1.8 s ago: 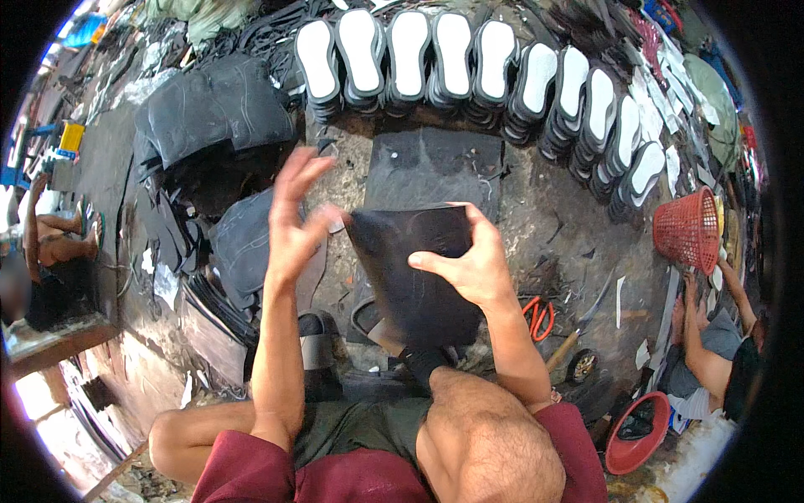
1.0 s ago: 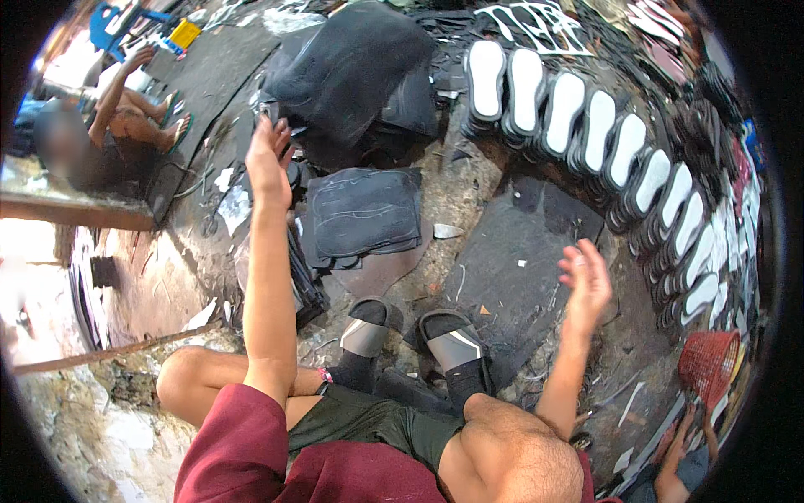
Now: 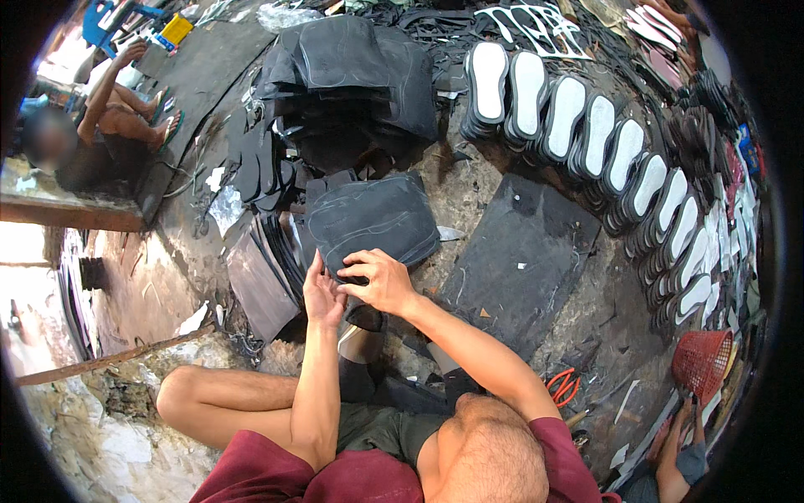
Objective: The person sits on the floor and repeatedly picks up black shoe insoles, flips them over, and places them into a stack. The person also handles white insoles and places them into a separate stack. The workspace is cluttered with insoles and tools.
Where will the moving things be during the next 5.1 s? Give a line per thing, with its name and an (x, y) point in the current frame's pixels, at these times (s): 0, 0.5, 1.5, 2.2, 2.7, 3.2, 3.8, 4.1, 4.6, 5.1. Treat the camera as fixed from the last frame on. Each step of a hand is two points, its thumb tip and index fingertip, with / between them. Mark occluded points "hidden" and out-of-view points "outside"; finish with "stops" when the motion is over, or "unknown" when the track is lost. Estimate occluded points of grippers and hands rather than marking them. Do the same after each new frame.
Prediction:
black rubber sheet with traced outlines: (373, 221) (457, 193) (425, 259) (429, 249) (436, 241) (438, 247) (608, 268) (583, 288) (576, 286) (547, 282)
dark rubber sheet with brownish side: hidden (366, 226) (344, 211) (263, 276) stops
gray insole with white pad: (672, 201) (672, 201) (672, 201) (672, 201) (672, 201) (672, 201) (672, 201) (672, 201) (672, 201) (716, 240)
left hand: (315, 257)/(327, 245) (350, 254)/(336, 243) (320, 235)/(286, 207) (376, 264)/(364, 253) (397, 265)/(383, 248) (398, 255)/(379, 250) (353, 219)/(329, 201) (477, 265)/(466, 249) (527, 280)/(524, 256) (531, 270)/(533, 247)
right hand: (345, 284)/(345, 270) (519, 188)/(520, 188) (395, 313)/(394, 294) (403, 288)/(399, 276) (397, 248)/(395, 249) (417, 261)/(412, 263) (585, 320)/(584, 315) (612, 250)/(614, 247) (656, 228)/(673, 213) (667, 248)/(679, 219)

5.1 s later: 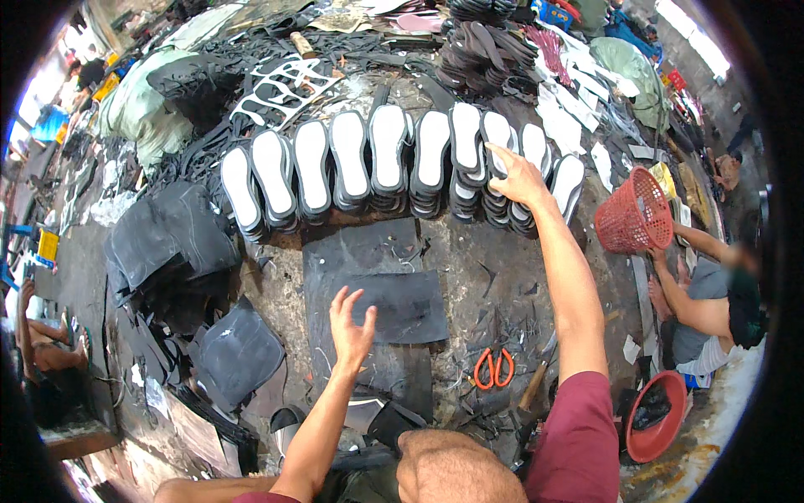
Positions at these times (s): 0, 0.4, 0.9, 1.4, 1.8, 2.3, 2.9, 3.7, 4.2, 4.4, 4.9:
black rubber sheet with traced outlines: (393, 307) (393, 307) (393, 307) (393, 307) (393, 307) (393, 307) (389, 288) (378, 309) stops
gray insole with white pad: (499, 143) (499, 144) (543, 126) (385, 278) (316, 364) (470, 330) stops
gray insole: hidden hidden (549, 117) (388, 292) (464, 240) (468, 344) (529, 300) (394, 329) (395, 331) (394, 331) (405, 336)
left hand: (373, 310)/(360, 292) (472, 218)/(467, 181) (470, 233)/(479, 205) (387, 333)/(392, 294) (311, 390)/(327, 359) (426, 387)/(434, 352) (381, 285)/(380, 280) (338, 334)/(333, 330) (340, 336)/(331, 332) (340, 336)/(332, 331) (375, 351)/(383, 333)
right hand: (497, 182)/(490, 146) (502, 175)/(498, 147) (562, 122)/(566, 115) (399, 354)/(403, 327) (493, 284)/(502, 265) (503, 336)/(504, 322) (575, 320)/(593, 309) (431, 330)/(441, 310) (430, 331)/(439, 311) (429, 330)/(438, 310) (435, 327)/(443, 308)

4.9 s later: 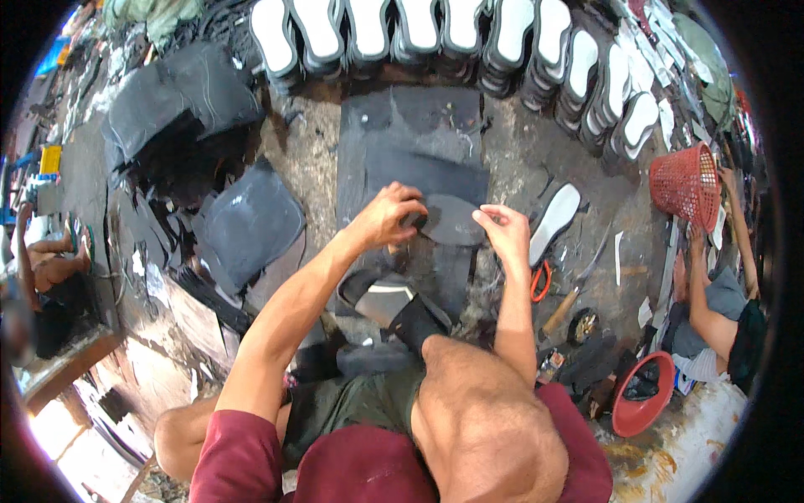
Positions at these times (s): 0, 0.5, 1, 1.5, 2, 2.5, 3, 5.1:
black rubber sheet with traced outlines: (427, 186) (452, 212) (401, 143) (389, 189) (389, 189) (389, 189) (389, 189) (313, 295)
gray insole with white pad: (554, 223) (554, 223) (554, 223) (554, 223) (412, 203) (395, 209) (387, 208) (583, 57)
gray insole: (440, 219) (433, 170) (410, 168) (390, 166) (390, 166) (390, 166) (390, 166) hidden
left hand: (408, 231)/(422, 211) (387, 246)/(404, 231) (369, 197)/(389, 183) (412, 231)/(405, 216) (365, 206)/(348, 194) (348, 213)/(336, 202) (346, 210)/(336, 199) (238, 168)/(279, 123)
right hand: (481, 215)/(491, 196) (506, 158)/(503, 152) (433, 225)/(462, 166) (543, 180)/(583, 179) (474, 200)/(491, 179) (447, 207)/(458, 188) (448, 204)/(467, 191) (350, 260)/(386, 170)

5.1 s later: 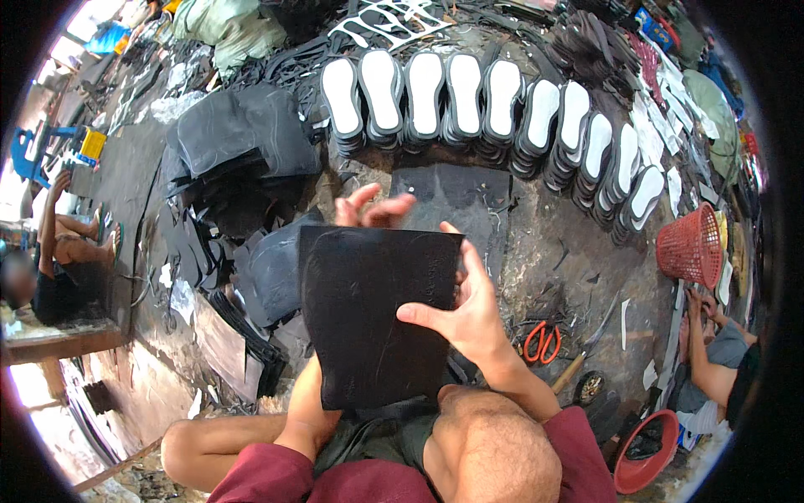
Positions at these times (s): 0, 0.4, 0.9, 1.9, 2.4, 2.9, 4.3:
black rubber sheet with traced outlines: (377, 314) (415, 288) (387, 280) (212, 138) stops
black rubber sheet: (276, 267) (276, 267) (276, 267) (300, 258) (302, 249) (433, 213) (458, 252)
left hand: (321, 205)/(361, 177) (388, 266)/(390, 223) (334, 212)/(340, 211) (266, 277)/(262, 273) (274, 266)/(269, 257) (250, 293)/(240, 293) (535, 210)/(546, 178)
right hand: (409, 292)/(443, 228) (428, 275)/(426, 245) (442, 259)/(436, 244) (363, 269)/(360, 258) (349, 234)/(348, 227) (504, 203)/(493, 197) (585, 154)/(582, 109)

